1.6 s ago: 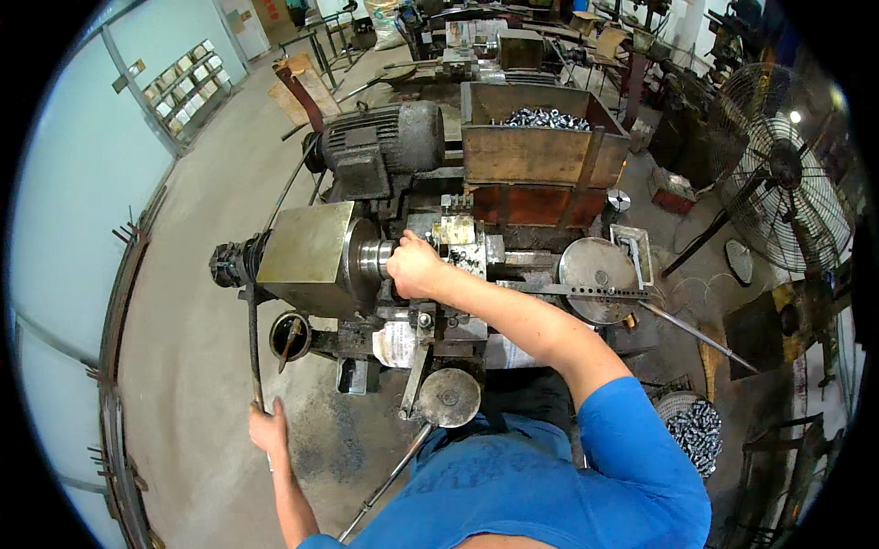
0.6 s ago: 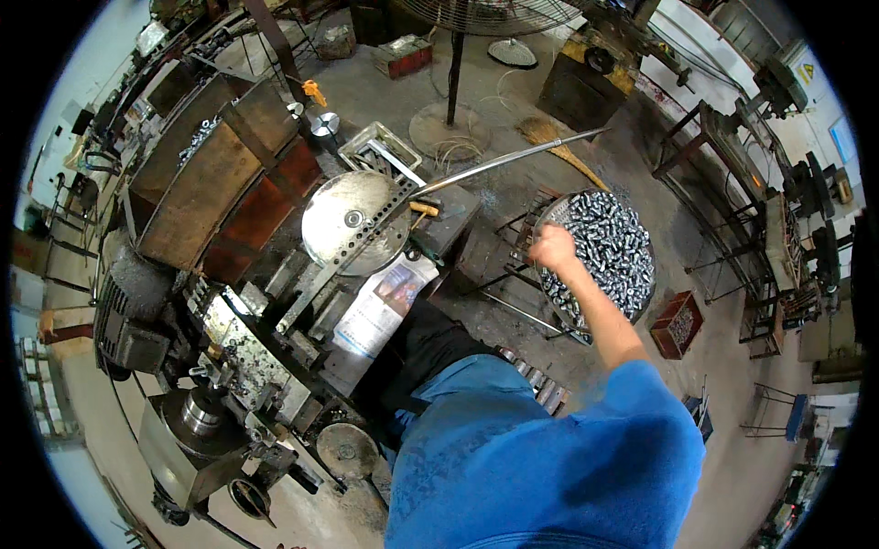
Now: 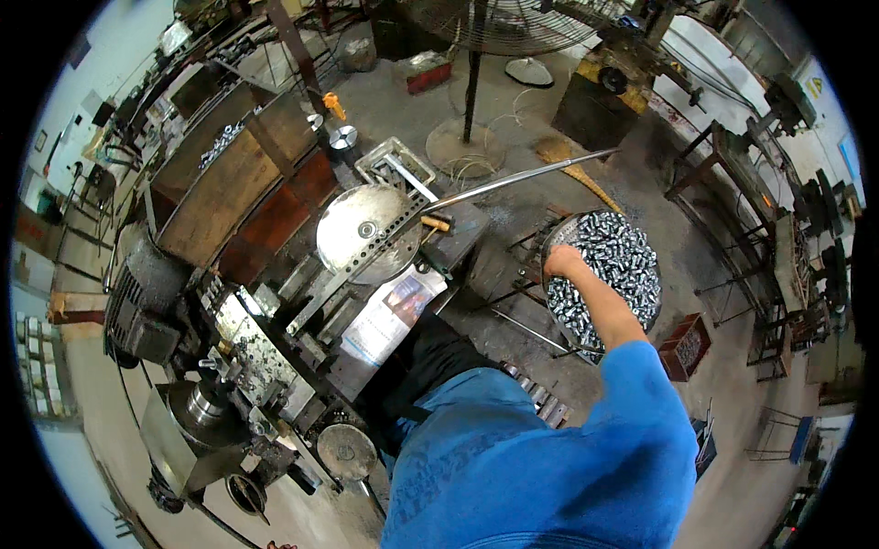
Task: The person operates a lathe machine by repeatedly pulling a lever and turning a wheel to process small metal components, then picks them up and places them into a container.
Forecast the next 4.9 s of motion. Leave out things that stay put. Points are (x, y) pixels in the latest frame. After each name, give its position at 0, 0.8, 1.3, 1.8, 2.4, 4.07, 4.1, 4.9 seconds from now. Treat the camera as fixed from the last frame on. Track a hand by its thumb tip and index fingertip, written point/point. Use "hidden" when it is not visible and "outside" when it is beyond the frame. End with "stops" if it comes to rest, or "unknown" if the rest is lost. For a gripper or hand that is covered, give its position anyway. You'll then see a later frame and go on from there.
long curved clamping lever: (231, 530) hidden hidden outside outside outside stops
long steel feed lever on a disc: (522, 176) (522, 176) (522, 176) (522, 176) (522, 176) (535, 281) (530, 277) (525, 174)
lathe tool carriage: (261, 353) (261, 353) (261, 353) (261, 353) (261, 353) (286, 342) (285, 342) (294, 327)
small metal component: hidden (248, 382) (275, 424) (246, 340) hidden (248, 352) stops
left hand: (265, 534)/(266, 529) (259, 411)/(267, 389) (281, 441)/(287, 449) outside outside (342, 501)/(336, 498) (338, 499)/(331, 495) (317, 465)/(313, 473)
right hand: (551, 265)/(555, 259) (312, 438)/(308, 431) (327, 462)/(312, 450) (243, 388)/(234, 378) (225, 390)/(222, 376) (540, 296)/(546, 278) (540, 298)/(546, 279) (522, 178)/(524, 168)

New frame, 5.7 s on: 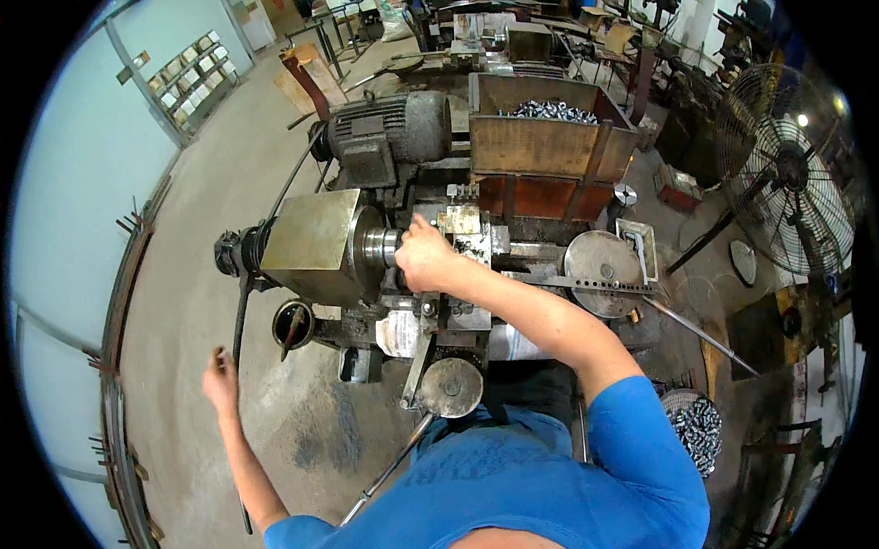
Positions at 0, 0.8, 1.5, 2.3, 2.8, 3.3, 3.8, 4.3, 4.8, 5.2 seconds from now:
long curved clamping lever: (235, 368) (261, 372) (269, 325) (262, 404) (262, 404) (262, 404) (228, 396) (234, 403) stops
long steel feed lever on a disc: (700, 334) (700, 334) (700, 334) (700, 334) (700, 334) (700, 334) (700, 334) (700, 334) (701, 334) (655, 395)
lathe tool carriage: (467, 251) (467, 251) (467, 251) (467, 251) (467, 251) (467, 251) (467, 251) (467, 251) (458, 267) (448, 275)
small metal component: hidden hidden hidden (456, 320) (432, 332) (407, 246) stops
left hand: (228, 354)/(220, 347) (268, 377)/(264, 379) (270, 367)/(273, 369) (445, 318)/(459, 321) (426, 342)/(421, 338) (268, 412)/(254, 402) (226, 407)/(224, 406) (349, 378)/(340, 371) (334, 381)/(330, 371) (342, 415)/(339, 410)
right hand: (424, 275)/(418, 262) (493, 182)/(498, 132) (657, 412)/(661, 414) (485, 366)/(469, 344) (456, 374)/(452, 352) (421, 269)/(421, 257) (402, 257)/(408, 247) (509, 275)/(504, 259) (698, 349)/(708, 333) (646, 415)/(662, 404)

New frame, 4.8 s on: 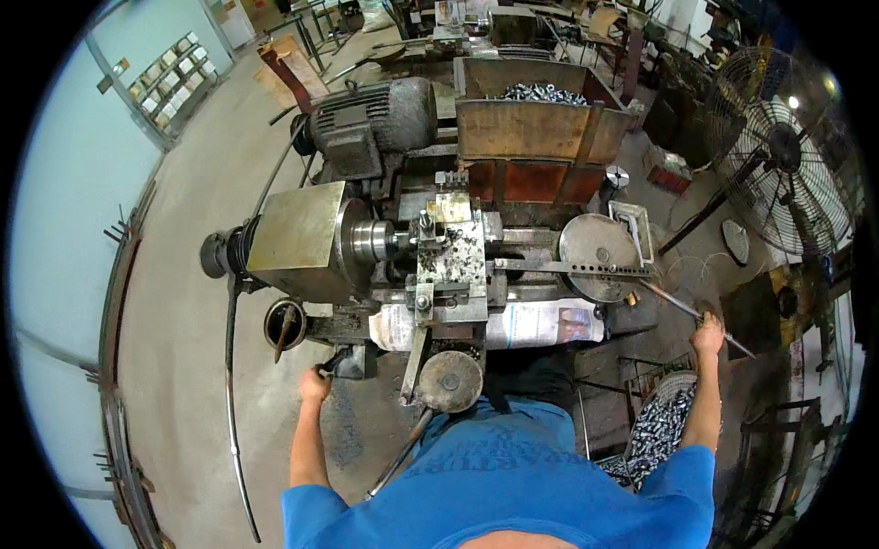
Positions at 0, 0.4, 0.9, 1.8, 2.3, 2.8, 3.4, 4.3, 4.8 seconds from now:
long curved clamping lever: (229, 405) (229, 405) (229, 405) (229, 405) (247, 386) (254, 379) (241, 360) (255, 368) (257, 408)
long steel feed lever on a disc: (699, 317) (656, 379) (655, 376) (704, 314) stops
lathe tool carriage: (450, 255) (441, 264) (434, 265) (455, 258) stops
small metal component: (401, 240) (401, 240) (401, 240) (401, 240) (437, 178) (483, 106) hidden hidden hidden
left hand: (330, 377)/(325, 367) (340, 412)/(337, 407) (330, 371)/(321, 359) (337, 376)/(329, 371) (263, 391)/(243, 389) (271, 383)/(270, 381) (259, 376)/(258, 376) (280, 384)/(267, 373) (483, 322)/(497, 338)
right hand: (697, 332)/(706, 315) (647, 399)/(663, 388) (651, 389)/(663, 382) (591, 275)/(593, 243) (403, 266)/(401, 257) (490, 148)/(483, 123) (689, 374)/(693, 370) (676, 375)/(681, 377) (521, 364)/(496, 336)

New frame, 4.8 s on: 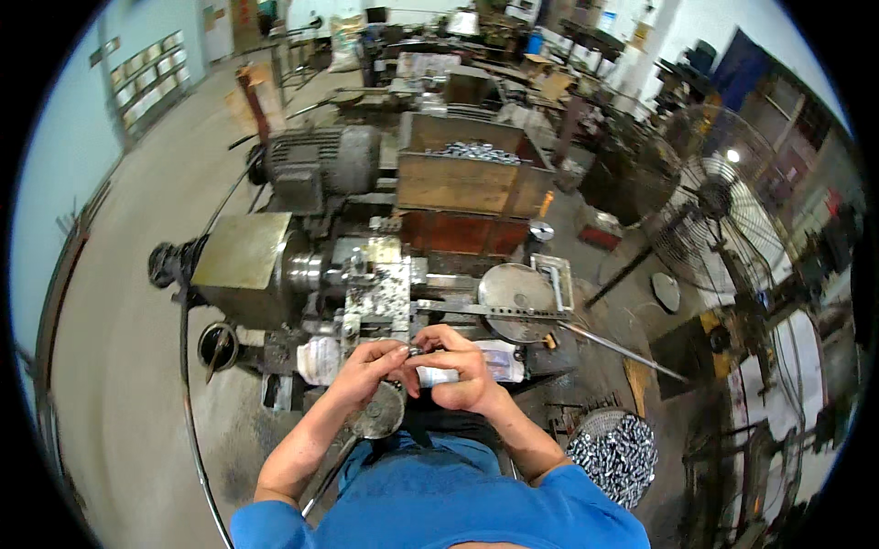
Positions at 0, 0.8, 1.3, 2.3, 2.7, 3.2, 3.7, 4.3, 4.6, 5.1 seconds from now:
long curved clamping lever: (190, 419) (190, 419) (193, 416) (160, 419) (160, 419) (160, 419) (160, 419) (160, 419) (161, 399) (186, 394)
long steel feed lever on a disc: (625, 351) (625, 351) (625, 351) (625, 351) (613, 370) (574, 421) (610, 381) (626, 352) stops
small metal component: (413, 350) hidden hidden (334, 277) (334, 277) (334, 277) (334, 277) (334, 277) (334, 277) hidden
left hand: (404, 349)/(417, 366) (184, 391)/(174, 380) (207, 421)/(196, 420) (257, 397)/(257, 393) (252, 412)/(244, 405) (256, 414)/(253, 411) (274, 395)/(262, 394) (278, 408)/(271, 405) (180, 361)/(179, 354) (199, 403)/(197, 417)
right hand: (439, 389)/(416, 361) (346, 292)/(347, 279) (337, 283)/(343, 276) (556, 320)/(556, 309) (612, 379)/(617, 375) (567, 436)/(580, 429) (610, 385)/(618, 382) (566, 342)/(577, 314) (371, 300)/(360, 278) (341, 294)/(344, 288)

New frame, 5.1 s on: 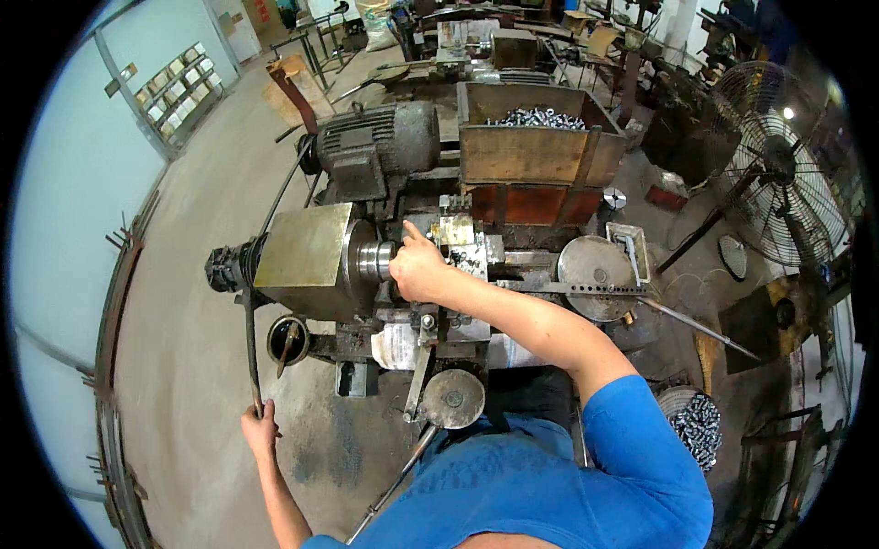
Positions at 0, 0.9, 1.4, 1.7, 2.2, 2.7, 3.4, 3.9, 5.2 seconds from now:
long curved clamping lever: (255, 391) (235, 352) (247, 390) (253, 399) (263, 403) (269, 427) (222, 400) (233, 416) (233, 416)
long steel feed lever on a disc: (700, 327) (700, 327) (700, 327) (700, 327) (700, 327) (700, 327) (700, 327) (700, 327) (668, 380)
lathe tool carriage: (464, 261) (464, 261) (464, 261) (464, 261) (464, 261) (464, 261) (464, 261) (464, 261) (435, 288)
left hand: (270, 401)/(268, 414) (271, 385)/(270, 388) (261, 389)/(260, 399) (266, 399)/(268, 403) (279, 415)/(262, 409) (284, 436)/(270, 433) (228, 405)/(219, 399) (331, 385)/(330, 380) (343, 390)/(333, 379)
right hand: (411, 281)/(414, 274) (698, 400)/(702, 402) (654, 412)/(660, 413) (669, 393)/(671, 394) (430, 287)/(419, 267) (421, 277)/(421, 265) (412, 266)/(411, 256) (640, 305)/(641, 289) (659, 388)/(670, 383)

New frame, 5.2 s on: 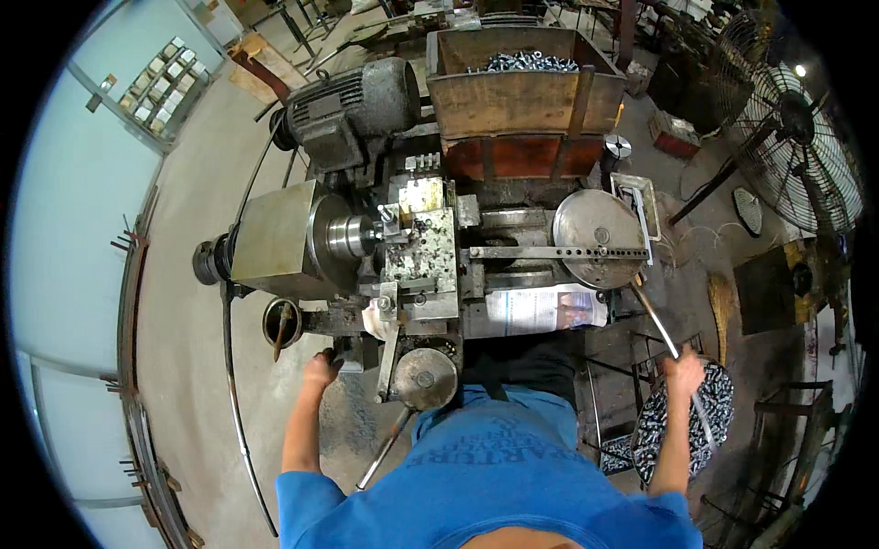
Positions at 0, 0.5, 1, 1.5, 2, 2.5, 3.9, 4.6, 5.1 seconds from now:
long curved clamping lever: (233, 405) (233, 405) (233, 405) (246, 375) (242, 362) (226, 310) (246, 368) (250, 379) (254, 376)
long steel feed lever on a disc: (677, 357) (708, 295) (712, 301) stops
lathe tool carriage: (422, 253) (439, 247) stops
small black switch handle: (336, 355) (338, 351) (319, 362) (319, 362) hidden hidden hidden hidden hidden
small metal component: hidden hidden hidden hidden hidden hidden hidden (691, 341) (375, 222)
left hand: (340, 361)/(331, 351) (346, 358)/(337, 355) (246, 348)/(239, 341) (263, 386)/(255, 390) (255, 370)/(254, 365) (258, 364)/(257, 360) (257, 368)/(258, 373) (261, 371)/(264, 373) (274, 384)/(257, 376)
right hand: (668, 363)/(679, 357) (692, 301)/(709, 277) (428, 264)/(411, 233) (380, 253)/(384, 247) (507, 177)/(512, 132) (671, 391)/(679, 389) (668, 358)/(675, 360) (690, 344)/(688, 339) (402, 253)/(394, 233)

